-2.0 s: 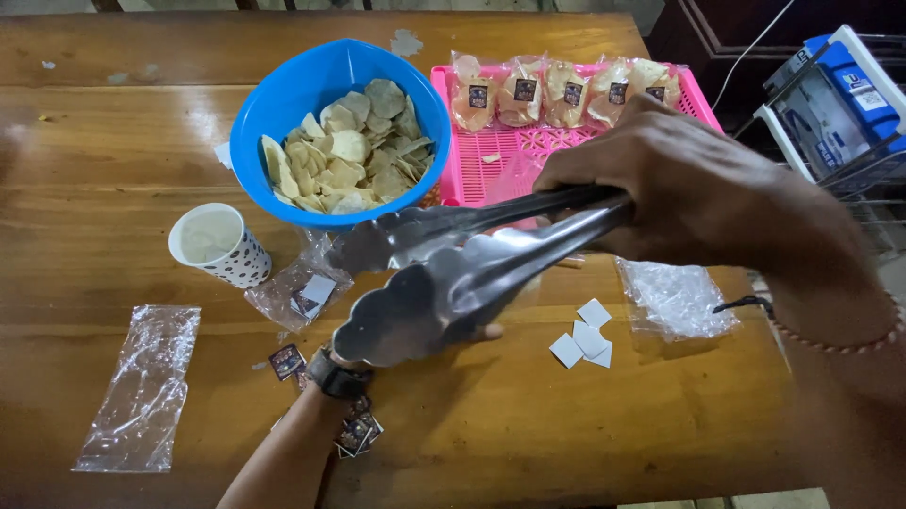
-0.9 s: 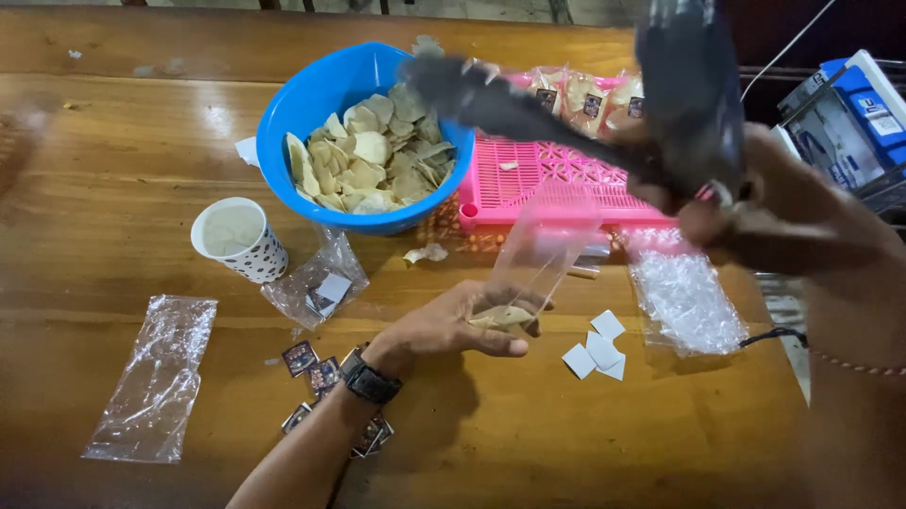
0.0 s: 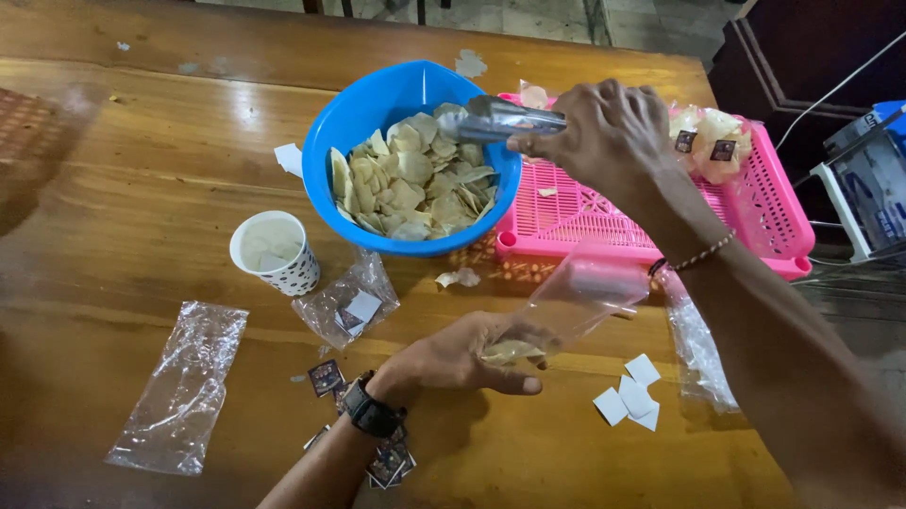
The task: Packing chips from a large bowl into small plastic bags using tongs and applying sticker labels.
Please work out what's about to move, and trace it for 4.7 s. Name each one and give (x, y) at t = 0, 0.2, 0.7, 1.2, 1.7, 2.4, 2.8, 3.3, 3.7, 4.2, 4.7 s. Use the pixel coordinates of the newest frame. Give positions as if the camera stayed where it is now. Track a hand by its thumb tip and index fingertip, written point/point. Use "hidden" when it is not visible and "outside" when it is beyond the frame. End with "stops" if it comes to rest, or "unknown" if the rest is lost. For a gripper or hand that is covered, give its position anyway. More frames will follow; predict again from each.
metal tongs: (512, 122) (509, 113) (503, 111) (524, 128) (530, 125) (793, 209) (800, 275) (666, 314) (599, 333) (589, 324) (744, 223)
clear plastic bag with chips: (559, 311) (558, 310) (552, 309) (545, 304) (541, 295) (531, 298) (544, 316) (544, 333) (550, 338) (538, 325) (526, 310)
round pale chip: hidden hidden hidden (455, 127) (457, 112) (617, 201) (608, 278) (549, 336) (520, 362) hidden hidden
left hand: (536, 388)/(560, 347) (535, 382)/(555, 341) (534, 376)/(551, 337) (530, 371)/(548, 336) (526, 366)/(543, 332) (526, 365)/(536, 334) (528, 380)/(542, 346) (534, 394)/(548, 357) (537, 400)/(566, 348) (536, 389)/(537, 366) (530, 375)/(535, 354)
right hand: (514, 143)/(567, 107) (502, 137)/(560, 110) (496, 123)/(545, 106) (526, 138)/(562, 136) (542, 141)/(573, 139) outside/(827, 196) (845, 313)/(802, 269) (722, 340)/(724, 301) (684, 374)/(620, 312) (666, 365)/(612, 295) (738, 280)/(732, 192)

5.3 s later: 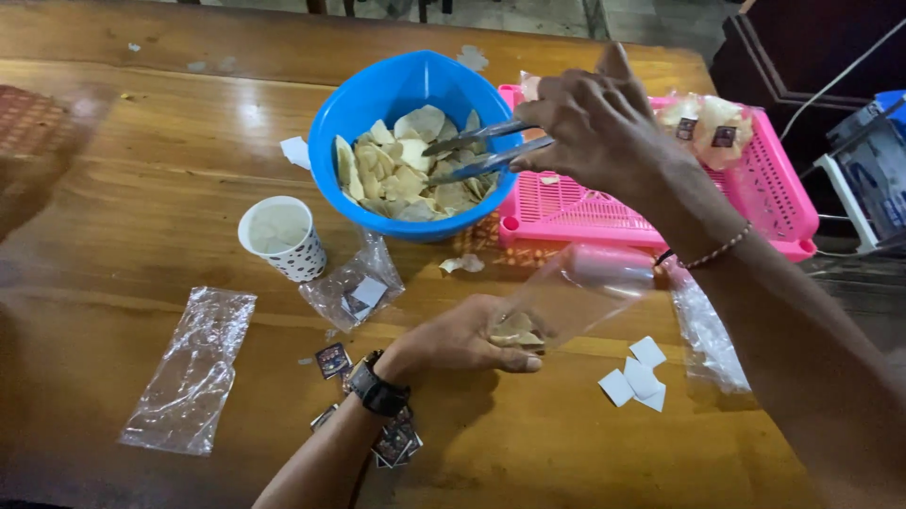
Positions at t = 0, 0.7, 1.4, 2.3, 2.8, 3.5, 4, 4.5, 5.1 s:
metal tongs: (507, 146) (462, 122) (424, 152) (425, 159) (425, 161) (507, 119) (652, 139) (676, 219) (667, 247)
clear plastic bag with chips: (559, 304) (563, 299) (566, 302) (566, 301) (564, 297) (515, 280) (513, 260) (512, 268) (511, 268)
clump of pale chips: hidden hidden hidden (367, 164) (362, 163) (437, 95) (551, 94) (545, 185) (522, 229)
left hand: (538, 367)/(549, 342) (531, 358)/(548, 330) (531, 359)/(546, 333) (530, 356)/(545, 332) (529, 357)/(545, 331) (524, 330)/(531, 304) (520, 328)/(526, 310) (526, 337)/(532, 316) (528, 335)/(526, 319)
right hand: (520, 160)/(518, 124) (486, 146)/(511, 115) (437, 158)/(473, 159) (446, 160)/(470, 170) (443, 165)/(459, 173) (545, 148)/(557, 131) (704, 182)/(711, 143) (735, 260)/(723, 223) (728, 295)/(708, 241)

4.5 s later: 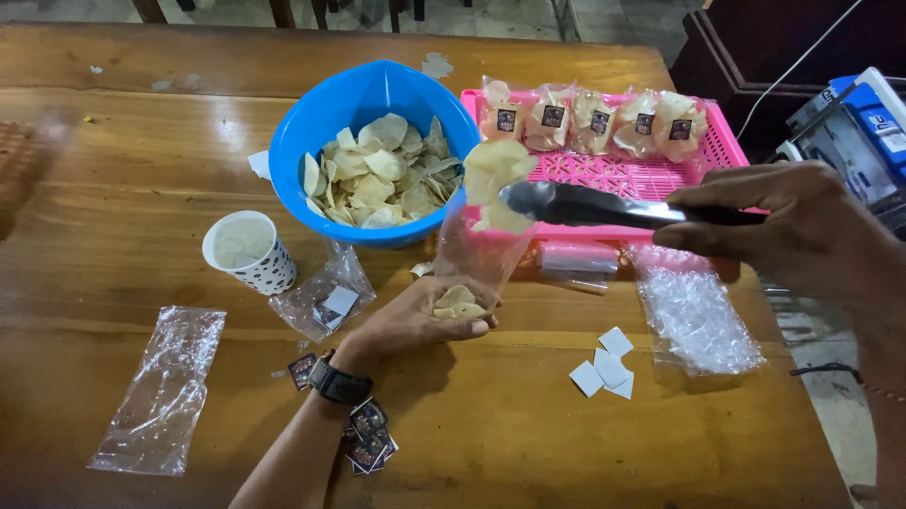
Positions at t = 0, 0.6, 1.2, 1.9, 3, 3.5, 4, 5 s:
metal tongs: (623, 209) (615, 236) (628, 237) (541, 179) (505, 199) (487, 131) (434, 122) (409, 158)
clear plastic bag with chips: (471, 266) (470, 266) (477, 274) (485, 268) (486, 264) (519, 277) stops
clump of pale chips: (498, 184) (478, 228) (473, 285) hidden hidden hidden hidden hidden
right hand: (678, 244)/(668, 210) (672, 278)/(653, 228) (681, 279)/(664, 215) (568, 267)/(584, 254) (564, 250)/(566, 232) (526, 170)/(547, 155) (468, 139)/(440, 78) (435, 158)/(427, 126)

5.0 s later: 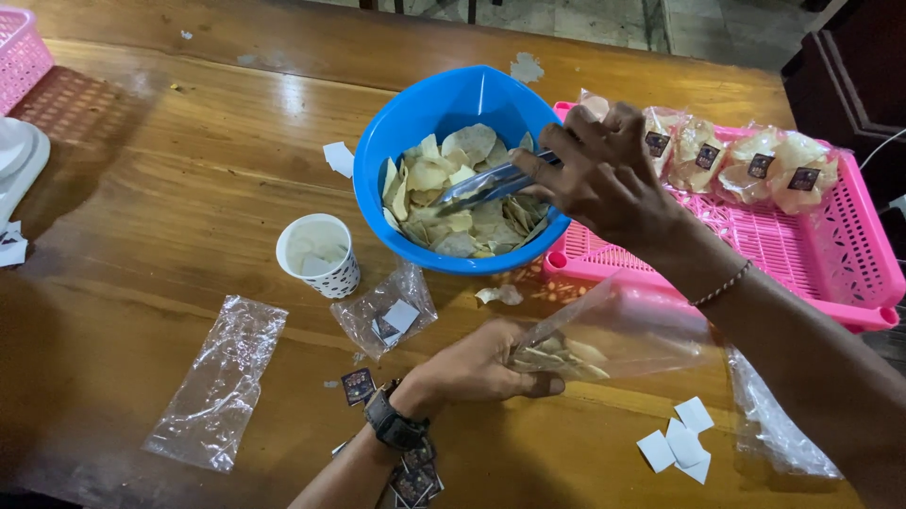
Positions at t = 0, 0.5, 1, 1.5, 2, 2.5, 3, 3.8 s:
metal tongs: (498, 181) (538, 164) (774, 178) (748, 261) (693, 298) (692, 299) (766, 304) (808, 281)
clear plastic bag with chips: (602, 336) (574, 311) (571, 294) (569, 295) (559, 318) (559, 321) (559, 314) (584, 329)
pale chip: hidden (466, 173) (637, 156) (612, 253) (574, 316) (560, 323) (545, 323) hidden
left hand: (562, 389)/(577, 373) (575, 371)/(573, 355) (559, 354)/(570, 343) (556, 352)/(553, 340) (559, 367)/(550, 358) (558, 369)/(564, 348) (563, 366)/(562, 342) (564, 373)/(582, 348)
right hand: (525, 184)/(525, 151) (579, 179)/(589, 149) (811, 223)/(817, 180) (811, 303)/(814, 236) (737, 318)/(739, 272) (735, 327)/(730, 270) (808, 345)/(802, 255) (846, 340)/(874, 234)

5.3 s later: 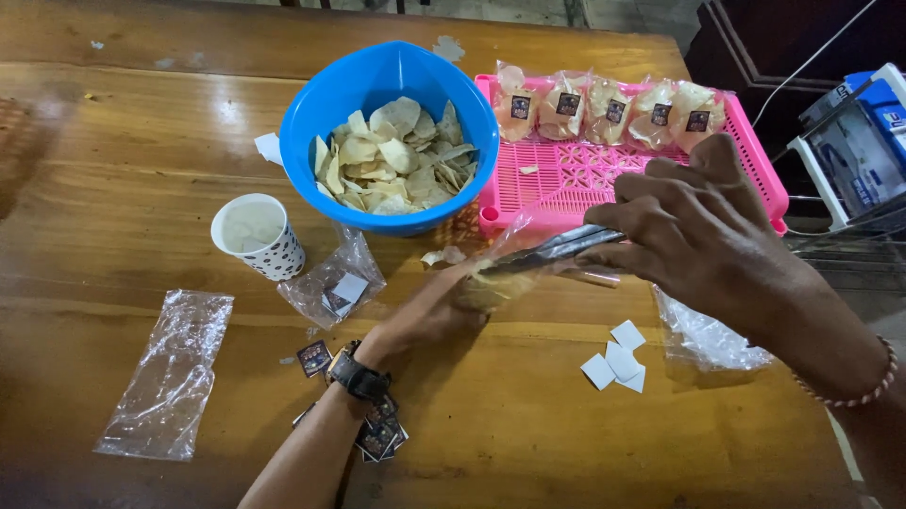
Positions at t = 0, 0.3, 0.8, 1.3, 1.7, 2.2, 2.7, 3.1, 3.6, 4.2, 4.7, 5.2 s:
metal tongs: (559, 249) (553, 255) (544, 260) (625, 198) (641, 136) (466, 161) (452, 159) (472, 144) (471, 168) (487, 154) (591, 137) (608, 195)
clear plastic bag with chips: (507, 266) (510, 269) (509, 273) (501, 261) (505, 268) (520, 272) (521, 260) (519, 267) (515, 265) (499, 257) (489, 247) (488, 250)
small pale chip: hidden hidden hidden hidden hidden hidden hidden hidden hidden (407, 162) (485, 122) (487, 197)
left hand: (494, 315)/(512, 256) (509, 312)/(528, 268) (508, 316)/(519, 274) (498, 308)/(511, 280) (505, 308)/(520, 287) (504, 319)/(515, 300) (500, 313)/(519, 291) (501, 314)/(519, 291) (505, 326)/(520, 290) (496, 312)/(502, 283) (488, 298)/(501, 268) (495, 301)/(502, 263)
right hand: (612, 272)/(599, 212) (615, 266)/(587, 221) (607, 281)/(570, 222) (642, 231)/(651, 162) (655, 181)/(686, 101) (487, 182)/(492, 129) (487, 175)/(486, 122) (492, 163)/(511, 125) (497, 179)/(517, 164) (514, 164)/(524, 143) (624, 170)/(630, 125) (649, 230)/(657, 174)

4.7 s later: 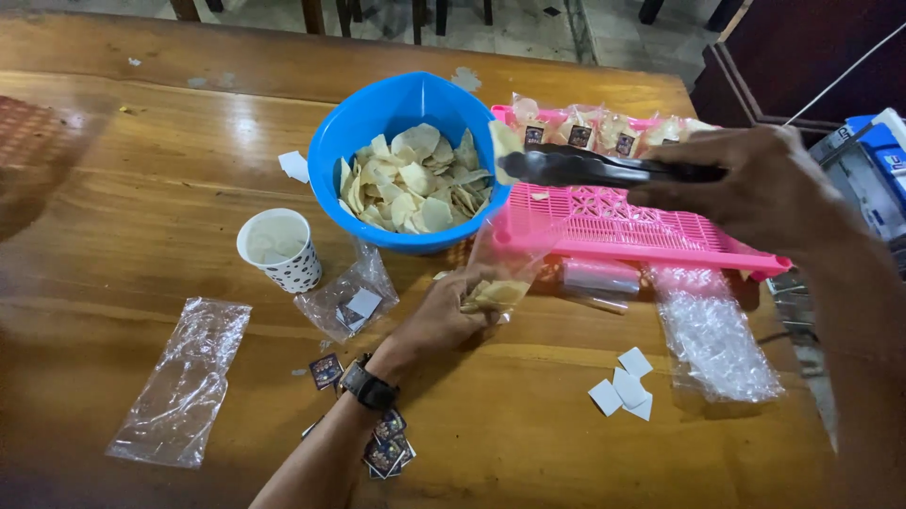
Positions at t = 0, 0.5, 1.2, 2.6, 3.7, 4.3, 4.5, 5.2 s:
metal tongs: (606, 168) (621, 224) (600, 172) (645, 167) (586, 247) (571, 262) (556, 261) (586, 248)
clear plastic bag with chips: (503, 269) (501, 272) (515, 291) (500, 264) (504, 282) (503, 284) (497, 278) (505, 285)
small pale chip: (505, 150) (503, 220) hidden hidden hidden hidden hidden hidden
oval pale chip: hidden hidden hidden (532, 180) (495, 274) (491, 279) (481, 277) (498, 280)
left hand: (500, 319)/(513, 289) (507, 322)/(515, 285) (523, 328)/(533, 306) (505, 318)/(509, 298) (509, 321)/(513, 301) (513, 322)/(519, 296) (515, 316)/(517, 271) (516, 316)/(529, 291)
right hand: (638, 201)/(643, 159) (661, 259)/(668, 205) (623, 209)/(642, 158) (701, 207)/(695, 172) (620, 264)/(627, 231) (608, 272)/(606, 261) (596, 276)/(598, 268) (618, 265)/(623, 224)

